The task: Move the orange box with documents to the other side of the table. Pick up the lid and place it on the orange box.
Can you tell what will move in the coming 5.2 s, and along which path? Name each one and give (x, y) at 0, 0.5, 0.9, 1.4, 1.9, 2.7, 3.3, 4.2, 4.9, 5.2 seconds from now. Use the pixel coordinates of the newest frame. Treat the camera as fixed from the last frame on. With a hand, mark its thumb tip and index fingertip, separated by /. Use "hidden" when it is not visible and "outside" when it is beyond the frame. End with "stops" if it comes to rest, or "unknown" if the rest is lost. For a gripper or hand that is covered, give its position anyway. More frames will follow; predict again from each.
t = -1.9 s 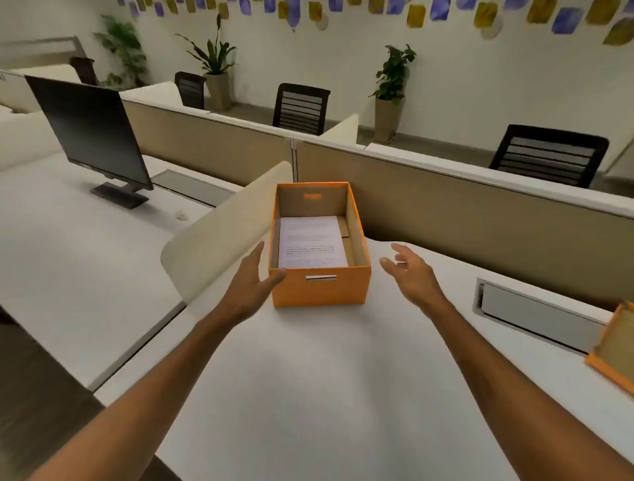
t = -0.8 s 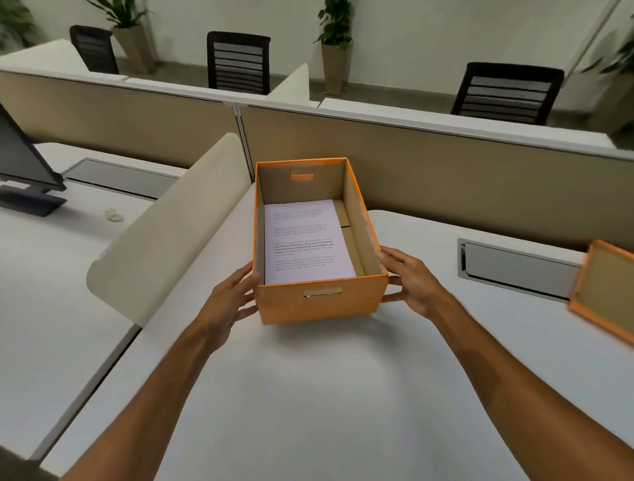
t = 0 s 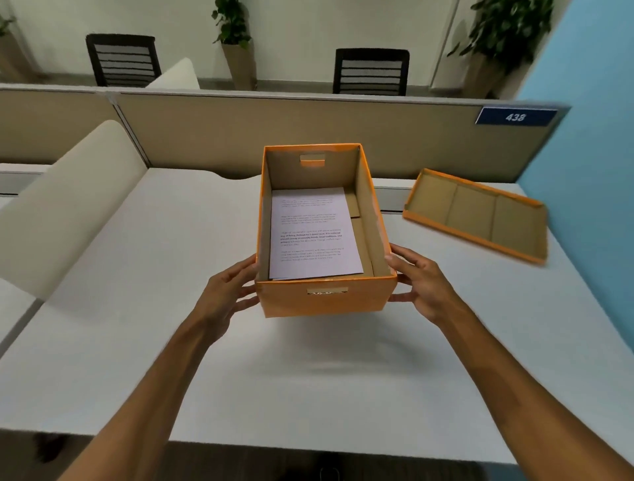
orange box with documents: (322, 233) (351, 281) (351, 297) (292, 301) stops
left hand: (257, 260)/(262, 253) (273, 345)/(282, 327) (277, 365)/(284, 349) (286, 360)/(272, 333) (398, 339)/(390, 302) (495, 247)/(476, 224) (436, 210)/(412, 198) (443, 200)/(422, 186) (477, 208)/(444, 180) (483, 202)/(444, 170)
right hand: (386, 255)/(385, 243) (427, 354)/(424, 334) (428, 373)/(422, 357) (433, 367)/(431, 351) (501, 354)/(499, 339) (582, 276)/(577, 267) (541, 249)/(555, 245) (555, 249)/(555, 245) (581, 281)/(603, 259) (559, 296)/(573, 279)

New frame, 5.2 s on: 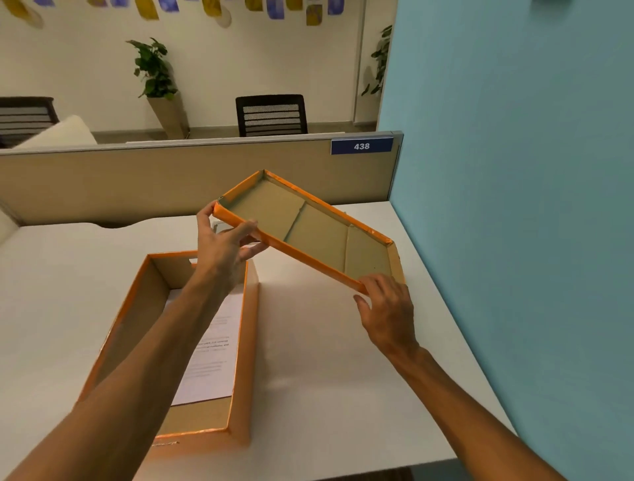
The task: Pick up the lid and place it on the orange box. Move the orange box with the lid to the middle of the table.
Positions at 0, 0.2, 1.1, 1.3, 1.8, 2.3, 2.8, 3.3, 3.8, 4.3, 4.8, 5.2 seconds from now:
orange box lid: (312, 233) (292, 229) (206, 223) (188, 254) (172, 319) (179, 330) (181, 334) (189, 332) (199, 343) (204, 349) (202, 344) (194, 336)
left hand: (258, 227)/(225, 203) (233, 210)/(198, 183) (115, 310)/(132, 292) (82, 329)/(99, 311) (67, 378)/(79, 367) (78, 391)/(89, 378) (81, 396)/(92, 379) (99, 342)/(95, 326) (126, 261)/(138, 275) (134, 263)/(141, 277) (122, 272)/(132, 283) (98, 330)/(101, 323)
right hand: (354, 301)/(361, 284) (341, 291)/(347, 281) (227, 291)/(257, 269) (218, 305)/(248, 284) (215, 358)/(235, 343) (222, 366)/(240, 353) (225, 369)/(242, 356) (229, 321)/(248, 312) (239, 247)/(242, 254) (240, 250)/(246, 255) (234, 256)/(238, 265) (229, 306)/(240, 301)

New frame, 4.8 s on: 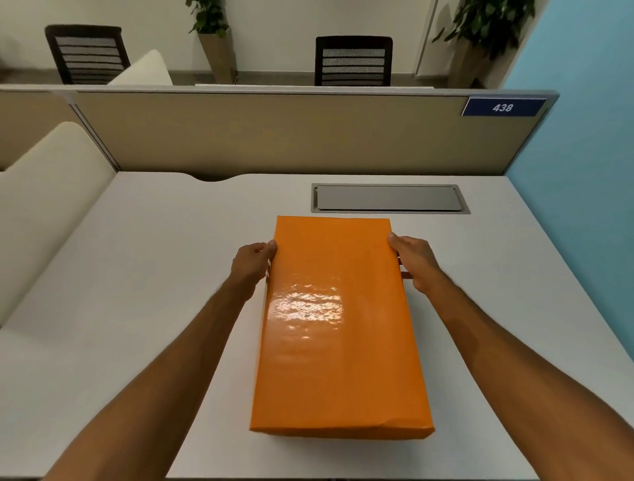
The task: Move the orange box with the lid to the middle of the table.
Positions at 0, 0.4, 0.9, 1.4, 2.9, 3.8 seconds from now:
orange box with documents: (338, 440) (338, 440) (338, 444) (337, 439) (99, 276) (90, 253)
orange box lid: (338, 319) (339, 320) (339, 323) (330, 319) (107, 196) (98, 181)
left hand: (273, 238)/(273, 249) (266, 302)/(255, 291) (271, 338)/(264, 321) (263, 342)/(257, 324) (48, 210)/(50, 203) (45, 193)/(43, 187)
right hand: (390, 232)/(387, 241) (402, 291)/(403, 285) (405, 339)/(410, 322) (393, 342)/(400, 316) (146, 209)/(173, 201) (137, 189)/(166, 185)

